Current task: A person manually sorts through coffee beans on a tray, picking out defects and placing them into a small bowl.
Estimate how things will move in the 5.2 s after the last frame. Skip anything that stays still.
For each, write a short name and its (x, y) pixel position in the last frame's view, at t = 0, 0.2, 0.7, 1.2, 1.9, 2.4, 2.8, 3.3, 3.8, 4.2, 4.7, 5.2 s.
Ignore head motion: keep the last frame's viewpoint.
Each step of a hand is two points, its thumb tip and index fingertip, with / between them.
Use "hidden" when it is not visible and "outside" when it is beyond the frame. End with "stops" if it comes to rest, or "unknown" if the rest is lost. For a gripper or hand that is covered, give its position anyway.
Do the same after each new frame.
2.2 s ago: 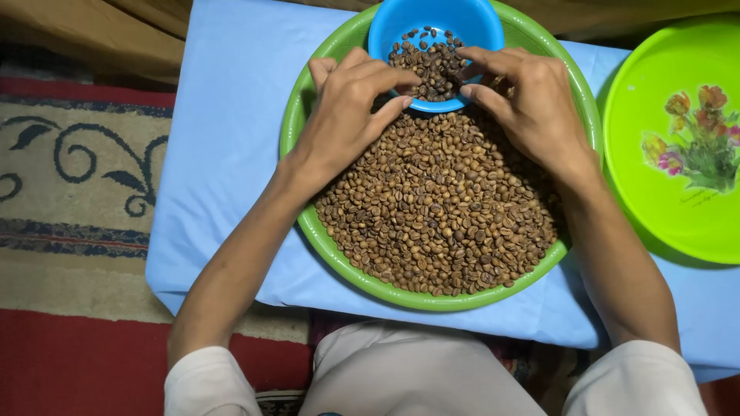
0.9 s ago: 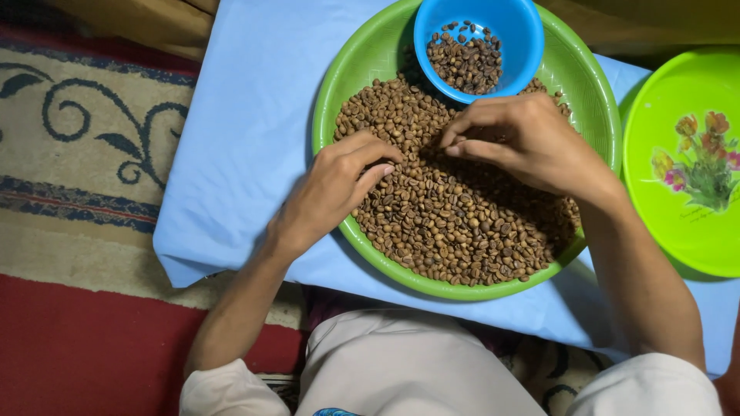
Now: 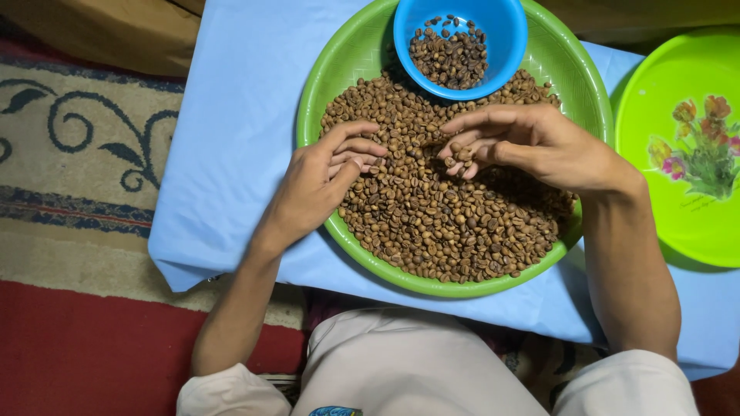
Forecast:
left hand: (354, 166)/(375, 128) (360, 167)/(384, 127) (374, 165)/(395, 126) (375, 166)/(395, 129) (373, 165)/(392, 126) (399, 174)/(408, 161) (399, 168)/(402, 158) (440, 40)/(442, 32) (346, 92)/(354, 61) (346, 178)/(336, 106) (372, 176)/(351, 95) (400, 194)/(401, 106)
right hand: (491, 154)/(451, 128) (493, 156)/(452, 124) (488, 169)/(454, 129) (483, 169)/(457, 128) (487, 171)/(471, 140) (478, 168)/(461, 140) (476, 151)/(466, 129) (482, 58)/(463, 29) (442, 121)/(424, 105) (378, 110)/(373, 106) (400, 137)/(390, 132) (502, 160)/(464, 140)

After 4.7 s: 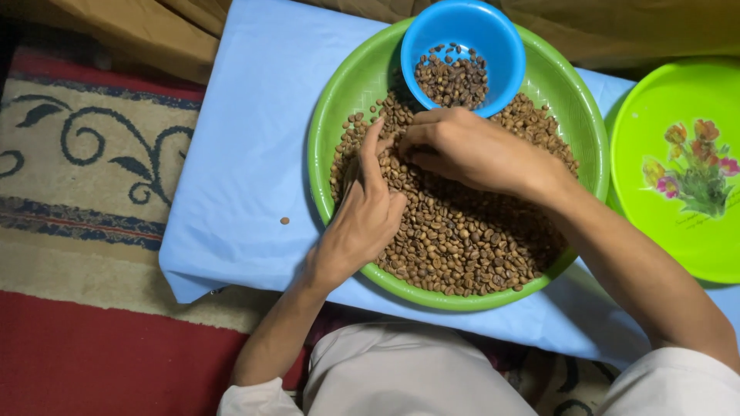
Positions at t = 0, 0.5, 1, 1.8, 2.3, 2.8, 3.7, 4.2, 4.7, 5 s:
left hand: (390, 196)/(374, 119) (419, 214)/(425, 132) (410, 193)/(423, 125) (437, 174)/(435, 167) (420, 164)/(424, 155) (391, 157)/(391, 144) (344, 133)/(347, 120) (365, 146)/(367, 144) (409, 162)/(423, 153) (410, 165)/(427, 156)
right hand: (417, 159)/(407, 154) (518, 183)/(481, 164) (514, 190)/(492, 169) (505, 190)/(495, 175) (483, 190)/(477, 176) (450, 204)/(443, 186) (393, 140)/(384, 122) (409, 165)/(397, 163) (497, 182)/(476, 170) (505, 185)/(478, 167)

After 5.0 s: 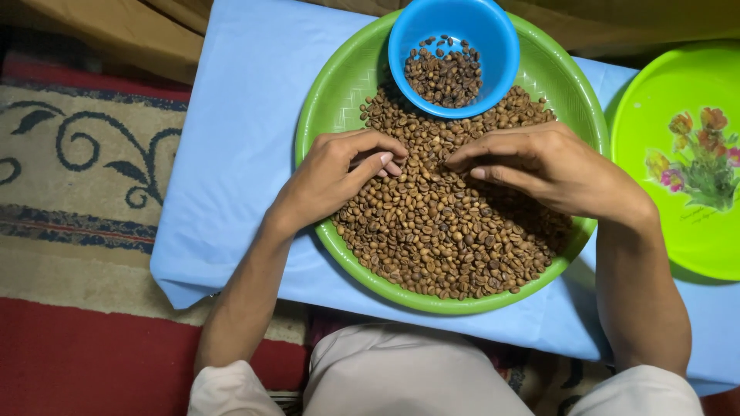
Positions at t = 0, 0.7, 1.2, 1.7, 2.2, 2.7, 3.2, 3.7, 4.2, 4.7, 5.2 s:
left hand: (385, 161)/(403, 151) (400, 166)/(412, 152) (396, 164)/(412, 149) (398, 170)/(411, 143) (405, 178)/(413, 164) (398, 167)/(405, 157) (397, 107)/(400, 96) (410, 58)/(417, 31) (324, 187)/(332, 162) (351, 175)/(355, 166) (347, 173)/(350, 170)
right hand: (481, 179)/(454, 161) (469, 180)/(455, 160) (468, 171)/(468, 161) (465, 180)/(458, 168) (463, 177)/(462, 166) (475, 160)/(482, 156) (470, 75)/(464, 49) (467, 95)/(462, 74) (400, 174)/(387, 163) (409, 163)/(397, 147) (394, 213)/(402, 205)

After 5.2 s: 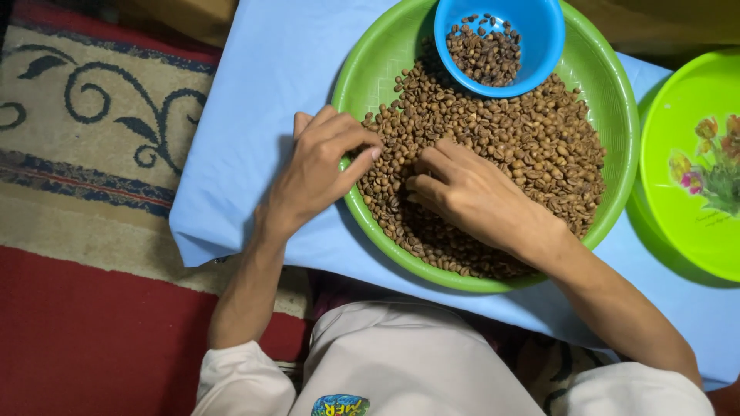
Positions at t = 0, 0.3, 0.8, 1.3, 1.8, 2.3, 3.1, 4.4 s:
left hand: (376, 146)/(379, 143) (360, 181)/(363, 172) (368, 190)/(368, 179) (374, 203)/(377, 185) (378, 197)/(382, 183) (372, 184)/(384, 171) (388, 169)/(394, 157) (459, 61)/(466, 44)
right hand: (419, 191)/(427, 184) (445, 165)/(442, 151) (401, 199)/(395, 192) (454, 163)/(445, 146) (452, 178)/(438, 158) (408, 184)/(414, 171) (449, 165)/(453, 159) (518, 59)/(518, 25)

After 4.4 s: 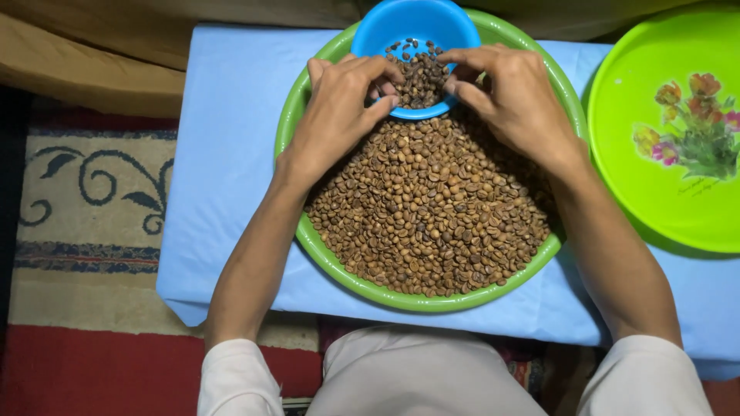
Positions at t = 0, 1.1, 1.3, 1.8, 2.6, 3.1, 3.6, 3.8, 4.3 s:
small bunch of coffee beans: hidden hidden hidden hidden hidden hidden (436, 194) (446, 193) (453, 172)
left hand: (398, 99)/(400, 84) (364, 203)/(371, 186) (358, 207)/(367, 190) (345, 218)/(356, 203) (356, 225)/(362, 208) (374, 195)/(389, 185) (395, 185)/(400, 171) (398, 178)/(404, 163) (405, 155)/(409, 146)
right hand: (452, 89)/(444, 59) (406, 226)/(402, 210) (418, 203)/(421, 190) (441, 191)/(436, 173) (440, 196)/(432, 176) (430, 192)/(421, 172) (430, 180)/(423, 169) (438, 171)/(430, 169) (442, 150)/(433, 155)

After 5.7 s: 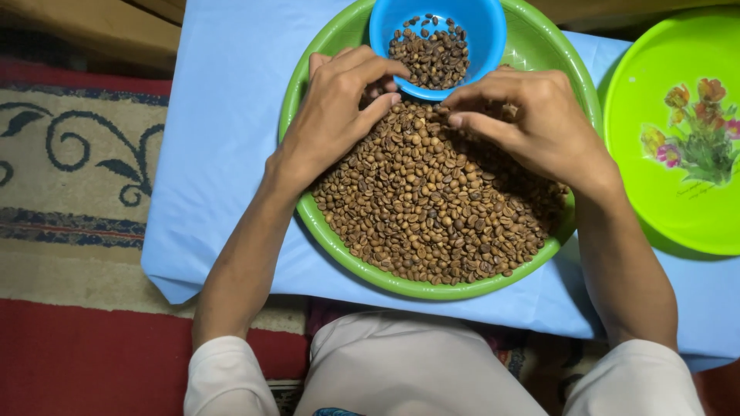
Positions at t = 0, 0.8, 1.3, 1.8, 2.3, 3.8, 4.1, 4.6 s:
left hand: (397, 96)/(408, 75) (409, 138)/(411, 120) (393, 141)/(404, 134) (393, 140)/(400, 131) (394, 151)/(401, 142) (392, 162)/(401, 148) (390, 170)/(406, 156) (395, 175)/(408, 159)
right hand: (457, 123)/(450, 102) (446, 131)/(435, 119) (448, 157)/(438, 141) (447, 185)/(438, 169) (448, 225)/(437, 211) (431, 224)/(426, 213) (444, 180)/(444, 169) (463, 146)/(453, 133)

